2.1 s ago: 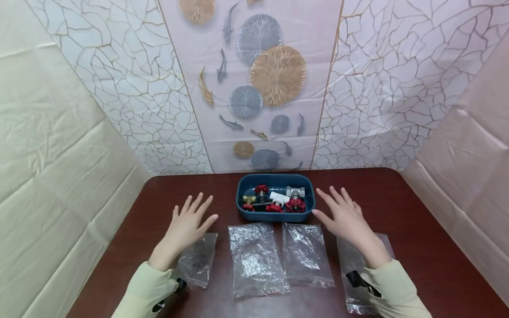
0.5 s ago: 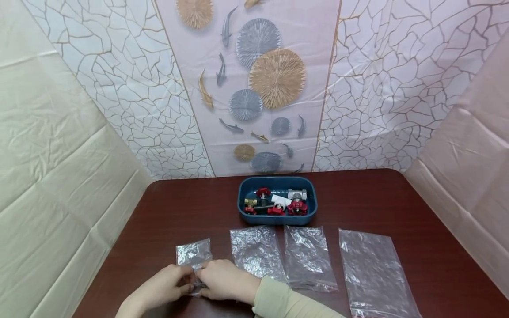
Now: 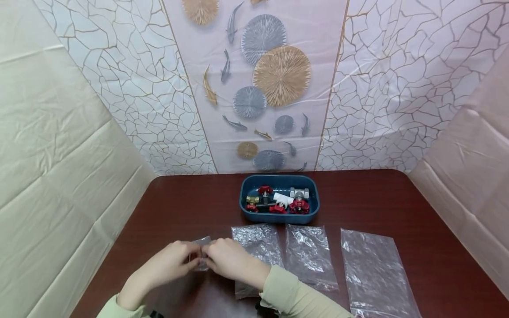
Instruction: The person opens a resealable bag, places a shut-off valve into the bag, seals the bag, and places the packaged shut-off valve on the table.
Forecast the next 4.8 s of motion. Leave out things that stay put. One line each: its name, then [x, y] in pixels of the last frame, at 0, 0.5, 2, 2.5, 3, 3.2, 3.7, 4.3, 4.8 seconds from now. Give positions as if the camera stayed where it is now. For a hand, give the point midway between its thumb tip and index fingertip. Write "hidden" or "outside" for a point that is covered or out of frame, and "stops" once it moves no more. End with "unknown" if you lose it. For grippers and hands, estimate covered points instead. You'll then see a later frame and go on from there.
small clear resealable bag: [201, 254] [206, 247] [212, 228] [210, 224] [207, 221] stops
left hand: [208, 261] [211, 245] [219, 220] [213, 209] [208, 204] stops
right hand: [210, 259] [217, 241] [220, 235] [223, 238] [221, 235] [223, 235] [244, 212] [292, 176] [267, 170]

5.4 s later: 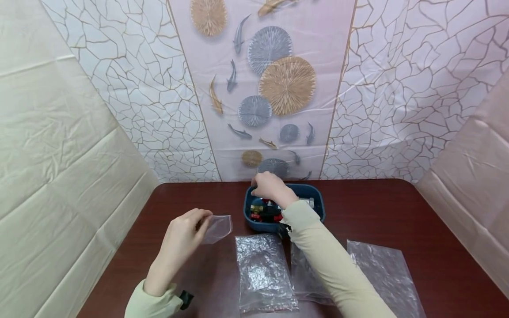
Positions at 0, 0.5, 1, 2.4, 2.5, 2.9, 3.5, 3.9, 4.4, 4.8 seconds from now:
brass shut-off valve with red handwheel: [256, 212] [256, 212] hidden hidden hidden [259, 213] [258, 215] [259, 213] [266, 190] [274, 191]
right hand: [256, 189] [259, 208] [259, 209] [260, 205] [262, 205] [262, 212] [261, 217] [259, 214] [266, 189] [274, 187]

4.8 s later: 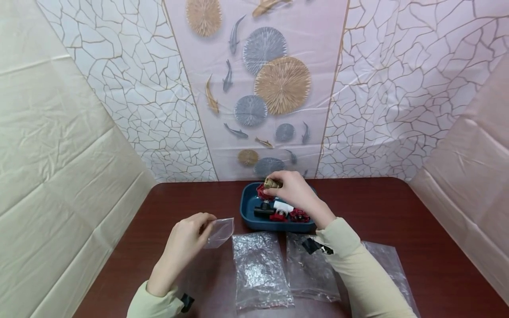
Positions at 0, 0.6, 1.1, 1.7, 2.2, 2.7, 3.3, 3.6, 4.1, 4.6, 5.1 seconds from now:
small clear resealable bag: [219, 232] [224, 233] [227, 234] [224, 231] [225, 234] [228, 237] [232, 235] [235, 237] [237, 241] stops
brass shut-off valve with red handwheel: [268, 188] [251, 196] [243, 207] [234, 224] [232, 231] [231, 236] [234, 236] [236, 239] [237, 244] stops
left hand: [221, 221] [226, 220] [230, 221] [229, 216] [233, 218] [236, 219] [243, 219] [247, 220] [249, 222] [249, 223] [243, 220]
right hand: [269, 186] [252, 196] [244, 210] [237, 226] [235, 231] [236, 236] [241, 234] [242, 237] [244, 242] unknown

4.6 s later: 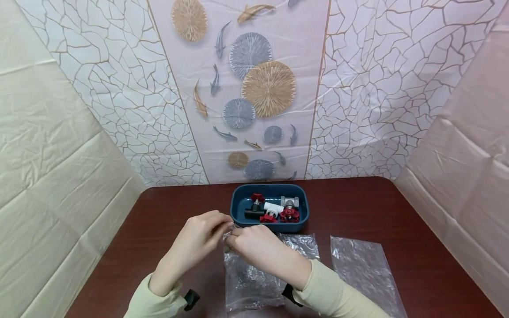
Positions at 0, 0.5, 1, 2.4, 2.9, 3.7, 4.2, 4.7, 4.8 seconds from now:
small clear resealable bag: [227, 240] [227, 240] [225, 242] [207, 264] [208, 266] stops
brass shut-off valve with red handwheel: [228, 246] [229, 242] [227, 244] [212, 265] [212, 266] stops
left hand: [237, 223] [231, 221] [230, 224] [212, 247] [215, 254] [213, 277] [204, 264] [199, 259] [198, 258]

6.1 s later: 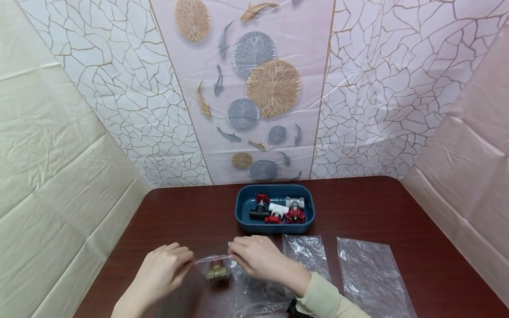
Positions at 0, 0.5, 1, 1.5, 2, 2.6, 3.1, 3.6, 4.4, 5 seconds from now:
small clear resealable bag: [215, 269] [214, 270] [213, 270] [211, 271] [212, 270] [211, 261] [210, 252] [210, 251] [213, 257] [214, 259]
brass shut-off valve with red handwheel: [216, 270] [214, 272] [214, 271] [212, 275] [212, 273] [212, 267] [210, 261] [208, 259] [211, 262] [212, 260]
left hand: [199, 262] [199, 262] [198, 263] [196, 263] [198, 261] [197, 251] [198, 237] [199, 233] [224, 240] [226, 240]
right hand: [236, 256] [234, 258] [234, 256] [231, 256] [234, 255] [230, 246] [229, 233] [229, 231] [228, 240] [228, 242]

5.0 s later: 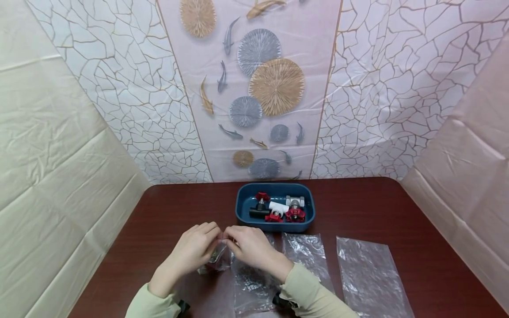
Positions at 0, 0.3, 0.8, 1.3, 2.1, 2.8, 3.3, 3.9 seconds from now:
left hand: [227, 238] [225, 239] [221, 242] [214, 239] [207, 239] [201, 241] [197, 244] [198, 252]
right hand: [229, 240] [229, 242] [229, 246] [232, 246] [231, 246] [229, 248] [228, 249] [228, 253]

